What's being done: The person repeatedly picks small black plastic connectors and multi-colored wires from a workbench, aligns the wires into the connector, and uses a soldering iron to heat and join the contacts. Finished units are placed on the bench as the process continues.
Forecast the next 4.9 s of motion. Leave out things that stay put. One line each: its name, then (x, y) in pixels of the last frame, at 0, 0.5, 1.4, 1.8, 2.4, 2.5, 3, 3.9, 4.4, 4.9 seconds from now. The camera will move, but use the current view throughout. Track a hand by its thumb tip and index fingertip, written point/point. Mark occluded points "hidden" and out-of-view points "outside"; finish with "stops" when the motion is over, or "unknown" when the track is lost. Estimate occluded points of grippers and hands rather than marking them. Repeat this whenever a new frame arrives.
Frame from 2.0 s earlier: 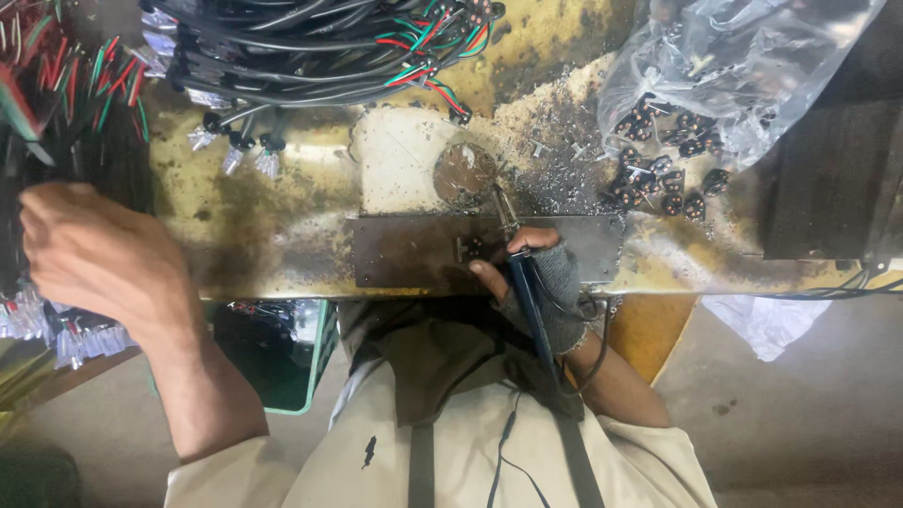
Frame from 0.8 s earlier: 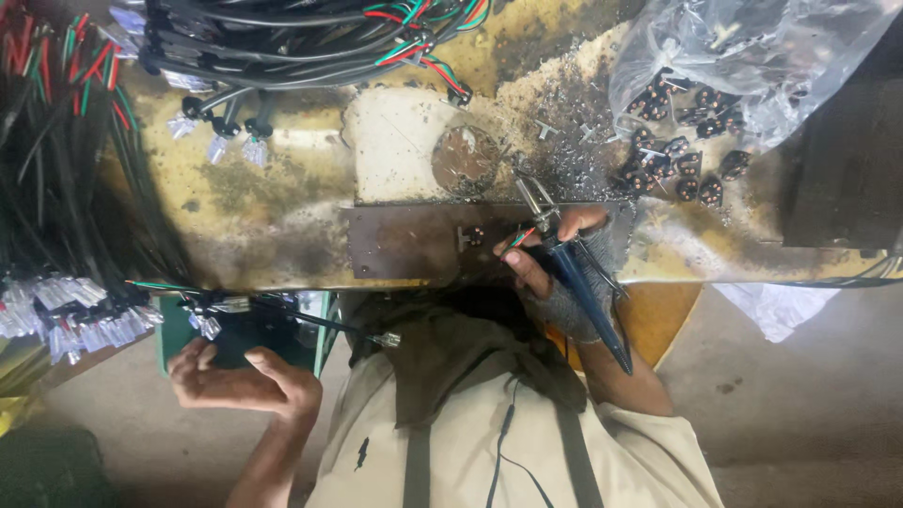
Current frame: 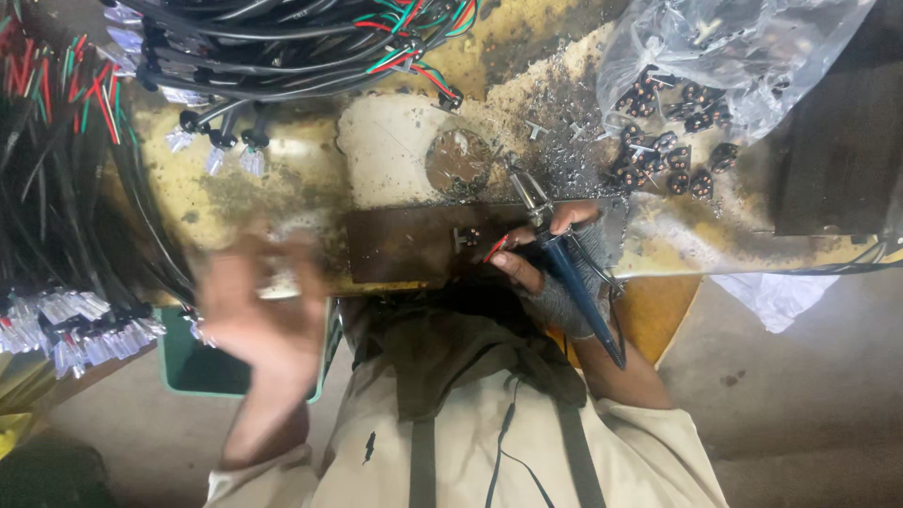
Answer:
blue-handled soldering iron: (560, 258) (570, 257) (544, 275) (558, 265) (544, 276) (525, 278) (536, 292) (551, 321) (553, 311) (557, 306)
black cable with colored wires: (459, 285) (471, 277) (433, 269) (439, 275) (415, 227) (417, 224) (431, 269) (446, 261) stops
left hand: (311, 238)/(278, 224) (498, 264)/(492, 256) (465, 252)/(461, 243) (479, 257)/(473, 246) (438, 206)/(429, 200) (440, 204)/(430, 201) (461, 254)/(455, 245) (468, 250)/(455, 240) stops
right hand: (501, 254)/(558, 227) (511, 254)/(564, 224) (501, 245)/(531, 232) (500, 248)/(540, 228) (500, 247)/(509, 239) (493, 250)/(506, 241) (499, 277)/(528, 252) (535, 288)/(549, 277) (527, 285)/(540, 278) (521, 288)/(530, 286)

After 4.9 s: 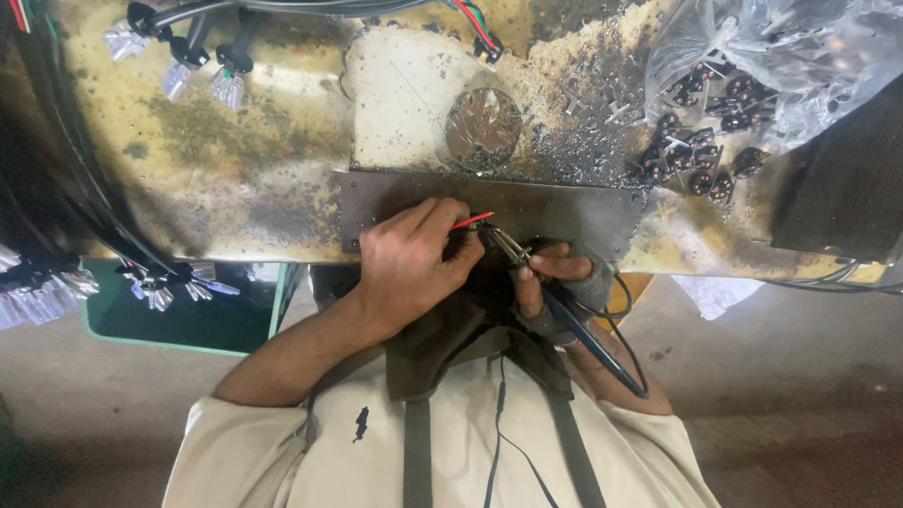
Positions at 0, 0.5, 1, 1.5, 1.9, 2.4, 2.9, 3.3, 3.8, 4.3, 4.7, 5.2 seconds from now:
blue-handled soldering iron: (555, 298) (555, 282) (532, 274) (533, 264) (523, 267) (534, 263) (516, 266) (506, 262) (520, 270) (530, 311) (529, 313) (538, 314)
black cable with colored wires: (449, 240) (447, 238) (448, 248) (433, 264) (433, 263) (414, 201) (428, 208) (432, 257) (435, 250) stops
small black plastic connector: (481, 229) (479, 228) (492, 230) (479, 243) (483, 253) (474, 195) (485, 205) (487, 222) (478, 233) (473, 227) stops
left hand: (473, 230)/(461, 217) (470, 233)/(459, 220) (472, 239)/(468, 218) (471, 246)/(469, 239) (473, 237)/(469, 234) (445, 167)/(432, 178) (457, 178)/(441, 187) (470, 230)/(464, 229) (459, 234)/(449, 229) stops
right hand: (518, 274)/(529, 274) (509, 254)/(533, 251) (500, 239)/(503, 236) (483, 237)/(521, 225) (471, 236)/(484, 230) (483, 232)/(534, 223) (460, 237)/(476, 222) (510, 229)/(499, 232) (478, 247)/(513, 223) (509, 269)/(521, 273) (517, 268)/(524, 271) (517, 271)/(530, 271)

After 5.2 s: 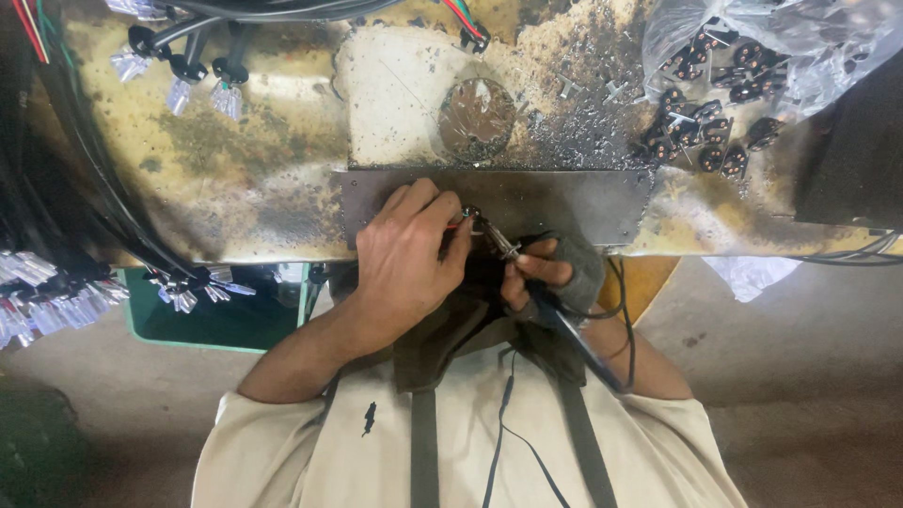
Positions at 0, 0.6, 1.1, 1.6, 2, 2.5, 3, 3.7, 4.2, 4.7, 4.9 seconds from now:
blue-handled soldering iron: (549, 301) (558, 292) (542, 294) (553, 298) (557, 292) (558, 293) (598, 269) (614, 254) (576, 216) (631, 177) (572, 233)
small black plastic connector: hidden hidden hidden hidden hidden hidden hidden (571, 166) (571, 166) (570, 165) (505, 195)
right hand: (527, 259)/(539, 258) (527, 255)/(536, 262) (525, 253)/(536, 263) (546, 243)/(559, 240) (534, 252)/(546, 254) (530, 251)/(545, 250) (540, 259)/(562, 225) (570, 205)/(613, 209) (584, 204)/(574, 158) (568, 177)/(608, 138) (511, 201)/(571, 175)

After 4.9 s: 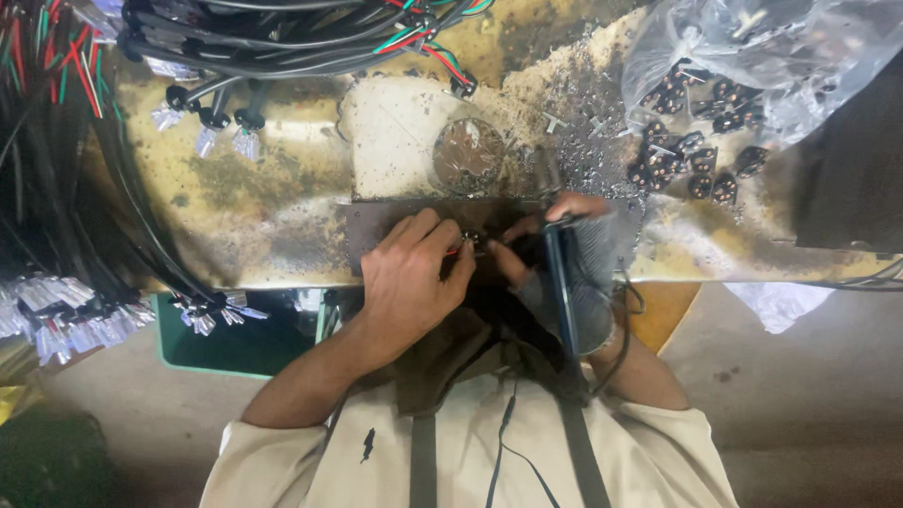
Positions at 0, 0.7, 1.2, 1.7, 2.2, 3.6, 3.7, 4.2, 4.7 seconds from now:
blue-handled soldering iron: (560, 265) (525, 261) (518, 258) (564, 261) (540, 266) (547, 270) (548, 270) (552, 271) (532, 281)
black cable with colored wires: (446, 264) (319, 195) hidden hidden hidden hidden hidden hidden hidden
black cable with colored wires: hidden hidden (103, 177) (420, 248) (425, 278) (415, 264) (417, 268) (406, 228) (427, 230)
small black plastic connector: (474, 240) (449, 161) hidden hidden hidden hidden hidden hidden hidden
small black plastic connector: (497, 230) (492, 228) (481, 227) (476, 234) stops
left hand: (465, 245)/(450, 250) (356, 190)/(350, 157) (161, 207)/(125, 207) (390, 281)/(389, 257) (458, 270)/(452, 264) (455, 244)/(446, 238) (458, 250)/(450, 245) (430, 205)/(425, 193) (459, 223)/(451, 212)
right hand: (502, 236)/(556, 211) (477, 228)/(518, 211) (474, 233)/(514, 218) (513, 229)/(542, 214) (491, 248)/(531, 229) (487, 241)/(505, 236) (488, 239)/(497, 238) (499, 245)/(531, 235) (484, 257)/(508, 237)

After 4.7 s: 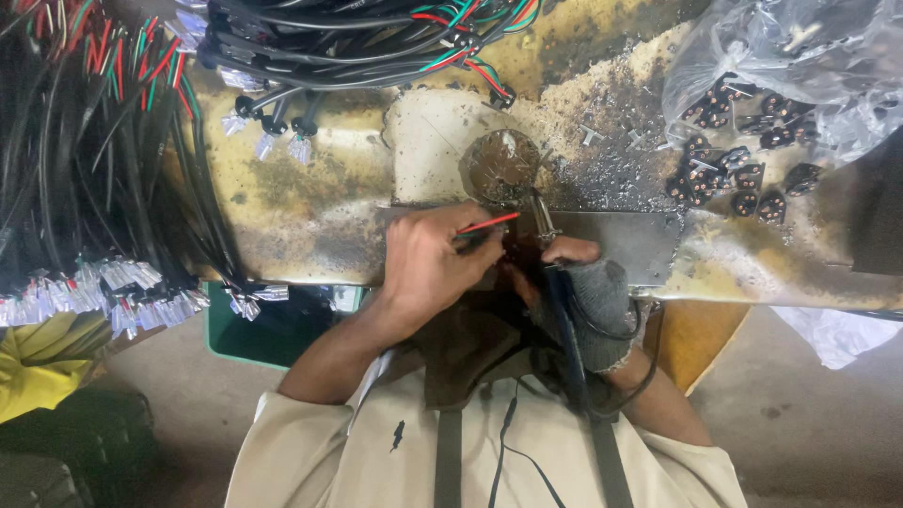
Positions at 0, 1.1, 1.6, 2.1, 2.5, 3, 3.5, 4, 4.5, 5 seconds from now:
blue-handled soldering iron: (560, 294) (591, 322) (559, 297) (586, 335) (572, 331) (597, 327) (603, 327) (599, 332) (612, 321) (578, 320)
black cable with colored wires: (460, 240) (476, 277) (471, 275) (475, 274) (477, 273) (477, 266) stops
left hand: (491, 234)/(484, 223) (508, 261)/(487, 271) (504, 258)/(495, 254) (503, 259)/(495, 255) (505, 262)/(495, 251) (503, 256)/(485, 258) stops
right hand: (514, 268)/(538, 250) (563, 289)/(591, 275) (519, 266)/(554, 259) (563, 290)/(575, 286) (563, 290)/(580, 287) (580, 298)/(598, 290) (584, 298)/(598, 292) (586, 296)/(595, 302) (575, 292)/(592, 285) (560, 291)/(585, 289)

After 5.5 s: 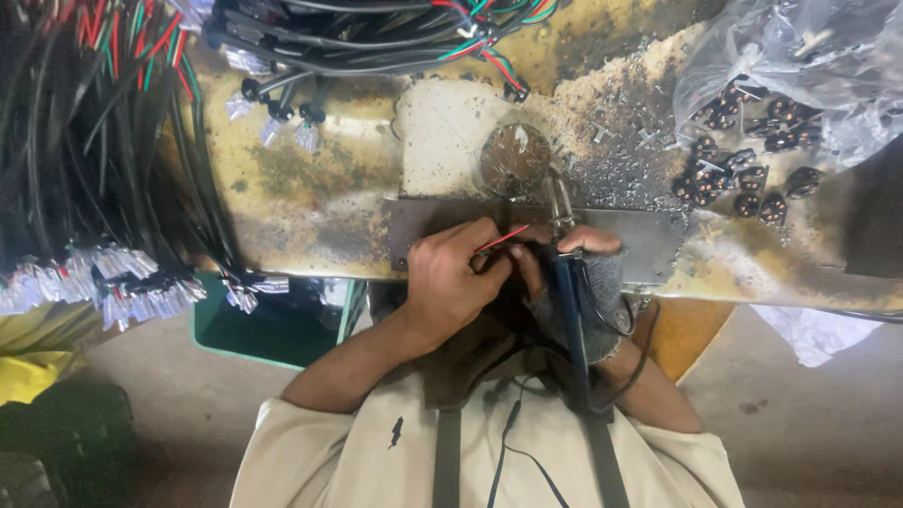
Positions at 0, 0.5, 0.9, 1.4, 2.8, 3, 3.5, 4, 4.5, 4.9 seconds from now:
blue-handled soldering iron: (570, 285) (574, 275) (564, 282) (583, 276) (558, 289) (561, 288) (582, 318) (573, 332) (596, 328) (601, 329)
black cable with colored wires: (478, 258) (478, 255) (467, 268) (474, 271) (463, 273) (473, 265) (483, 262) stops
left hand: (504, 253)/(483, 251) (498, 254)/(480, 251) (508, 250)/(506, 228) (513, 253)/(507, 246) (501, 270)/(500, 265) (496, 254)/(496, 245) stops
right hand: (526, 254)/(537, 246) (516, 256)/(523, 241) (519, 258)/(554, 244) (523, 244)/(527, 241) (511, 268)/(545, 248) (535, 254)/(540, 259) (549, 281)/(575, 269) (547, 293)/(549, 298) (564, 291)/(575, 287) (564, 293)/(578, 284)

